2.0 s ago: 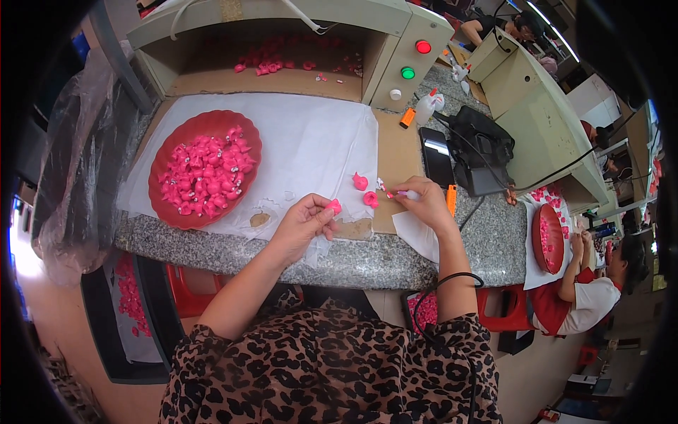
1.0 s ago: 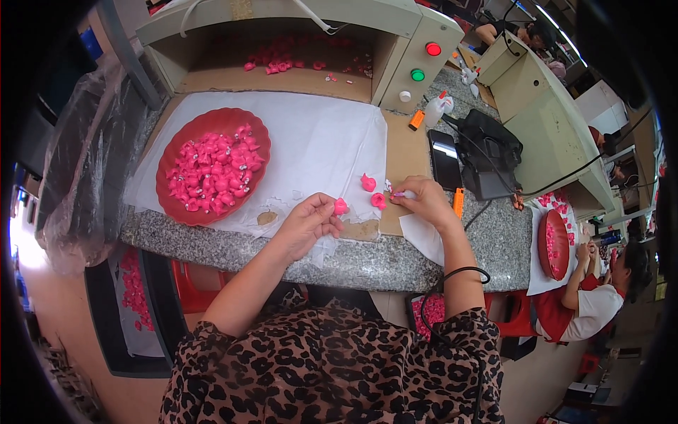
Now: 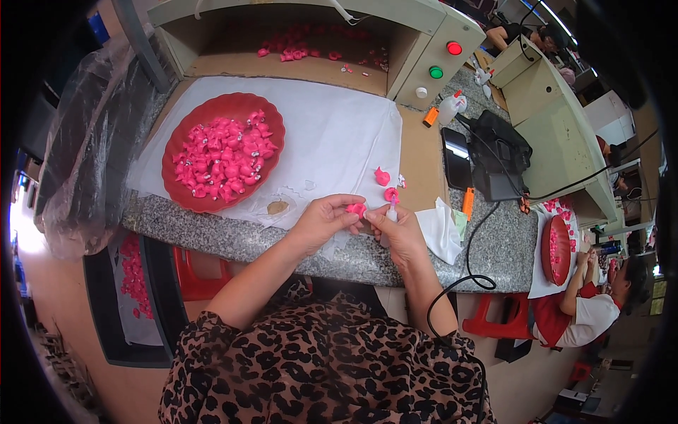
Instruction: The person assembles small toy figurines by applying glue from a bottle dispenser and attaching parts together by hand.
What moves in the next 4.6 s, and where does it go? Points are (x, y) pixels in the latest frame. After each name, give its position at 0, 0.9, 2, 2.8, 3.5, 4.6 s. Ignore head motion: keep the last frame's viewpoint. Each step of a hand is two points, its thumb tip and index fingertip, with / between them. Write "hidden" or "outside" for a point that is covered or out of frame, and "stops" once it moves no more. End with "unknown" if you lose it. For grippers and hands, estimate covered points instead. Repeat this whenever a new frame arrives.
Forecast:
small glue bottle with needle tip: (391, 216) (388, 219) (382, 222) (371, 221) (382, 232) (381, 236)
left hand: (359, 219)/(365, 203) (360, 222)/(366, 209) (355, 221)/(363, 210) (355, 218)/(360, 220) (369, 218)/(373, 215) (356, 222)/(364, 222)
right hand: (370, 215)/(372, 217) (370, 216)/(371, 218) (364, 218)/(358, 213) (356, 215)/(348, 220) (378, 212)/(370, 220) (375, 216)/(369, 228)

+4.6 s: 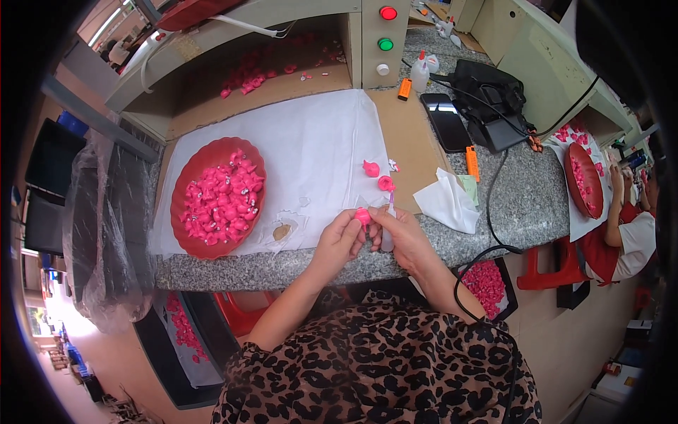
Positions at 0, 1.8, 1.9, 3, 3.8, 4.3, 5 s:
left hand: (359, 222)/(369, 219) (358, 218)/(360, 229) (358, 218)/(360, 229) (358, 218)/(360, 227) (360, 215)/(361, 226) (358, 218)/(366, 221) (341, 214)/(358, 217)

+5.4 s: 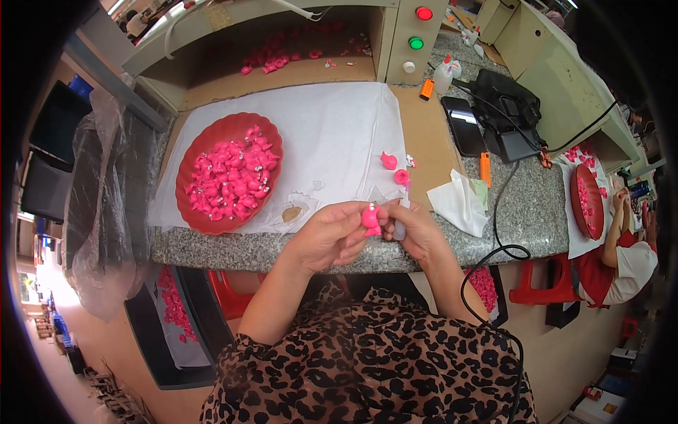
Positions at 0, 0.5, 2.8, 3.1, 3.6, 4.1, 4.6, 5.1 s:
small glue bottle with needle tip: (400, 220) (402, 218) hidden (402, 210) (407, 210) (405, 209) (422, 193) (418, 196)
pink toy figurine: (402, 177) (402, 177) (353, 190) (354, 190) (354, 190) (356, 189) (358, 188) (360, 198)
left hand: (357, 210)/(380, 215) (324, 175)/(332, 167) (362, 199)/(358, 188) stops

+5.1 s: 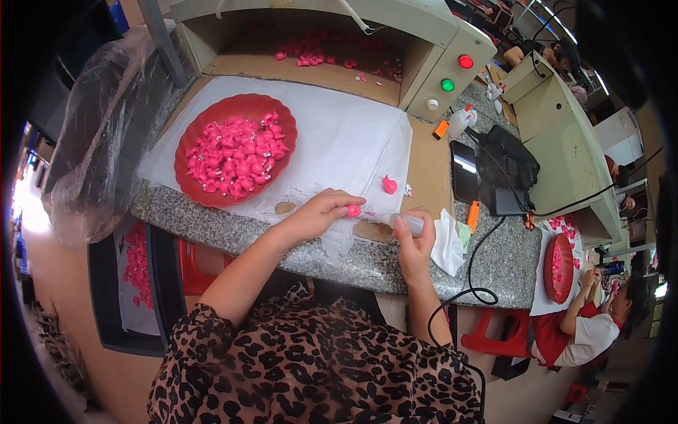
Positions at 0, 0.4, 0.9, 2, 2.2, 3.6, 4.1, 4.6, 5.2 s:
small glue bottle with needle tip: (408, 224) (406, 223) (406, 223) (404, 223) hidden (401, 230) (401, 231) (392, 233) (406, 227)
left hand: (351, 214)/(365, 204) (354, 216)/(365, 206) (353, 216)/(365, 207) (351, 216)/(364, 208) (351, 216)/(364, 208) (349, 213)/(359, 203) (350, 215)/(356, 204) (349, 216)/(346, 205) (350, 215)/(346, 204)

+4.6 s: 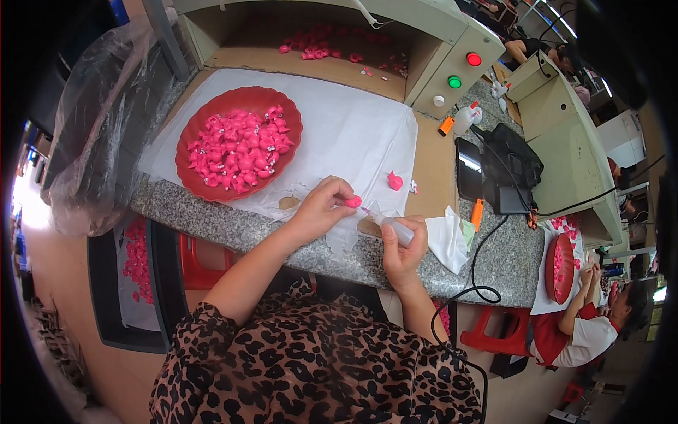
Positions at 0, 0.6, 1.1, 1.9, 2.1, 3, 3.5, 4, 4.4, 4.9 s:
small glue bottle with needle tip: (397, 230) (412, 224) (441, 211) (438, 202) (414, 215) (405, 211) (401, 206) (392, 226) (386, 234) (383, 234)
pink toy figurine: (353, 201) (353, 199) (361, 197) (364, 203) (365, 204) (369, 211) (366, 213) (372, 205) stops
tiny figurine eye piece: (413, 189) (413, 189) (413, 189) (414, 195) (390, 213) (377, 214) hidden hidden hidden hidden
left hand: (354, 212)/(351, 200) (355, 211)/(351, 200) (365, 208)/(359, 202) (366, 215)/(373, 196) (366, 210)/(373, 195) (371, 219)/(377, 206) (371, 221)/(377, 208) (373, 213)/(381, 198) (378, 216)/(387, 215) (378, 216)/(384, 217)
right hand: (387, 228)/(400, 224) (396, 223)/(409, 218) (433, 210)/(441, 201) (420, 200)/(419, 200) (396, 214)/(394, 212) (382, 218)/(385, 212) (379, 219)/(380, 210) (387, 206)/(380, 209) (384, 214)/(377, 214) (383, 213)/(377, 218)

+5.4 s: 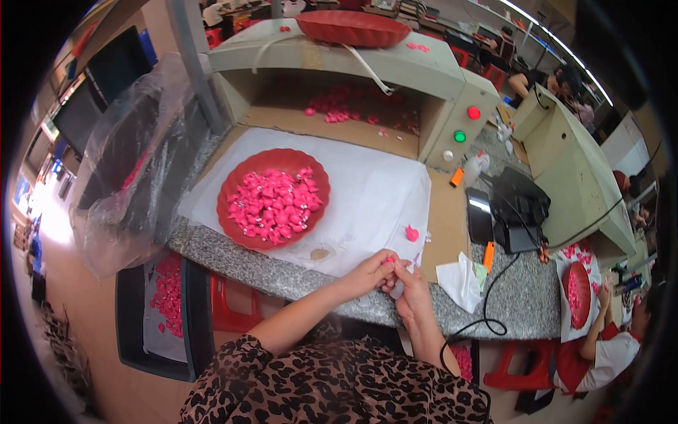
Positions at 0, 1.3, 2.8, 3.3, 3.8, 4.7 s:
small glue bottle with needle tip: (402, 283) (404, 285) (415, 286) (431, 267) (435, 262) (422, 269)
pink toy figurine: (412, 233) (412, 233) hidden (389, 237) (381, 240) (383, 245)
left hand: (396, 265)/(402, 268) (393, 268)/(396, 272) (413, 237)/(426, 220) (394, 249)/(391, 238) (383, 250)/(383, 240) (386, 254)/(385, 243)
right hand: (400, 263)/(395, 267) (402, 262)/(395, 272) (427, 275)/(415, 274) (437, 266)/(436, 257) (433, 261)/(436, 256) (415, 269)/(422, 264)

